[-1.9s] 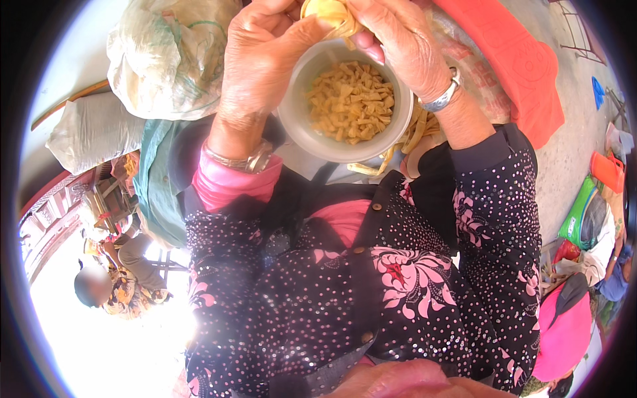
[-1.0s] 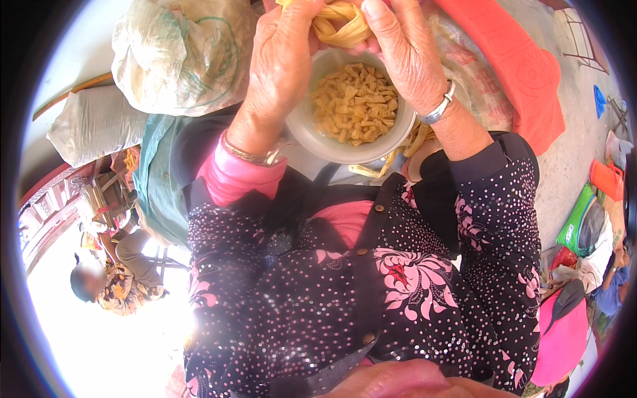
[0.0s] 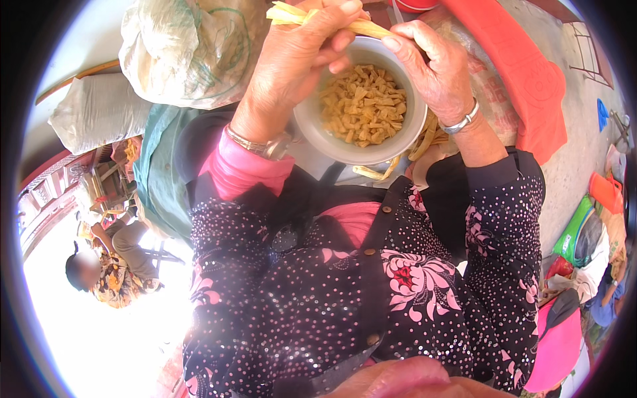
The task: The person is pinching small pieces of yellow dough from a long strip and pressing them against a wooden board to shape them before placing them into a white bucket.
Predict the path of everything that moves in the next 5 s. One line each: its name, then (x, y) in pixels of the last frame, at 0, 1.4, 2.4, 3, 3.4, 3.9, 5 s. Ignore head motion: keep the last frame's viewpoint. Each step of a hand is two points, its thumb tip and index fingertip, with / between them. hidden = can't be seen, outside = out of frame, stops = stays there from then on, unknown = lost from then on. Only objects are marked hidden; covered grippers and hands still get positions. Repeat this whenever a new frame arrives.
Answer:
yellow dough strip: (338, 21) (373, 63) hidden hidden hidden (406, 73) (410, 81)
left hand: (347, 5)/(366, 18) (358, 10)/(389, 19) (406, 56)/(424, 52) (413, 53)/(416, 50) (403, 60)/(414, 67) (402, 79)/(406, 70) (408, 94)/(410, 73)
right hand: (383, 43)/(391, 36) (405, 57)/(398, 43) (401, 51)/(380, 32) (423, 84)/(431, 88) (409, 98)/(419, 98) (406, 91)/(416, 85) (410, 83)/(418, 80)

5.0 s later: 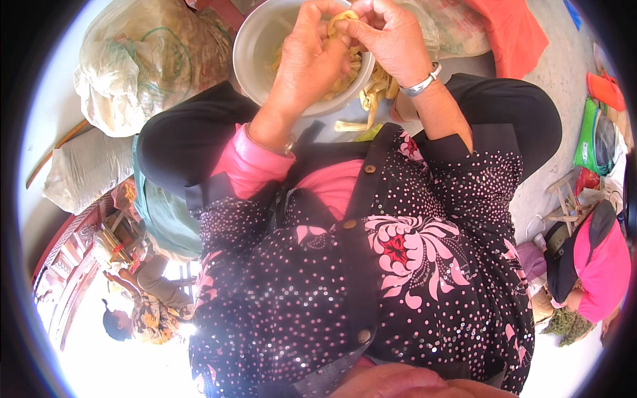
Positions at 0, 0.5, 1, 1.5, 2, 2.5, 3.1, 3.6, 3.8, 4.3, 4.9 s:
yellow dough strip: (341, 21) (326, 21) (332, 34) (360, 15) (350, 13) (336, 23) outside outside outside outside outside
left hand: (345, 35)/(339, 14) (319, 23)/(317, 10) (330, 29)/(329, 19) (343, 38)/(352, 10) (328, 28)/outside (310, 29)/(309, 9) outside outside outside outside outside
right hand: (342, 23)/(350, 17) (330, 35)/(335, 24) (338, 22)/(332, 24) outside (335, 13)/(325, 20) (345, 8)/(343, 11) outside outside outside outside outside

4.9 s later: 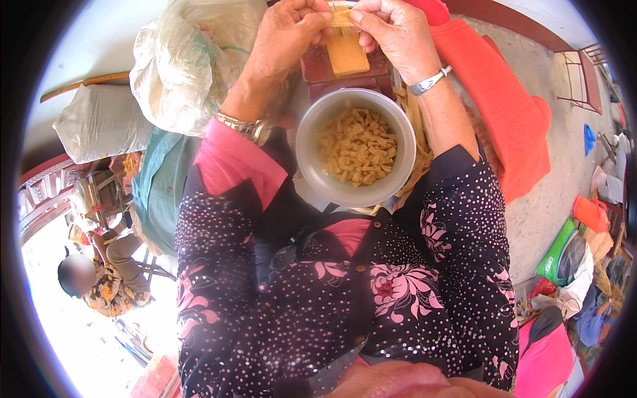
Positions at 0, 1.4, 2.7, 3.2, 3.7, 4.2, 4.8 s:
yellow dough strip: (341, 18) (333, 33) hidden hidden hidden hidden hidden
long yellow dough strip: hidden hidden hidden hidden (411, 142) (403, 149) (397, 128)
left hand: (326, 15)/(325, 13) (328, 29)/(331, 33) (348, 220)/(363, 194) (339, 251)/(362, 217) (333, 246)/(355, 215) (331, 224)/(352, 195) (330, 207)/(350, 181)
right hand: (353, 12)/(353, 17) (461, 14)/(455, 11) (392, 81)/(391, 76) (385, 91)/(381, 79) (401, 95)/(399, 91) (402, 125)/(402, 120) (409, 119)/(410, 119)

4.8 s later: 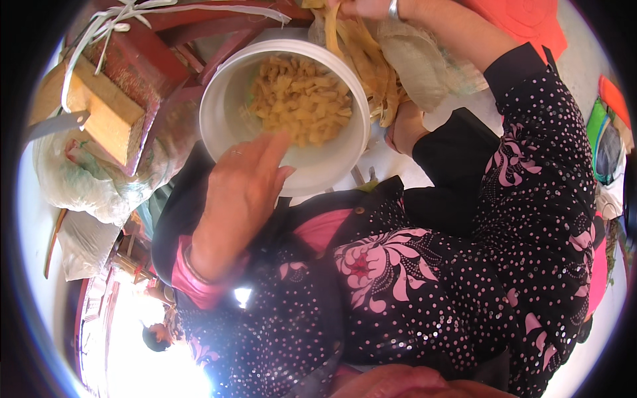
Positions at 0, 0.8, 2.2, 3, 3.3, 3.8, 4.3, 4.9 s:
long yellow dough strip: (332, 28) outside outside outside outside (212, 12) (254, 20) (220, 42)
left hand: (280, 170)/(284, 130) (262, 52)/(262, 15) (296, 26)/(326, 57) (262, 23)/(281, 26) (274, 14)/(301, 19) (186, 8)/(202, 13) (224, 24)/(234, 62) (207, 8)/(208, 13)
right hand: (342, 10)/(345, 10) outside unknown

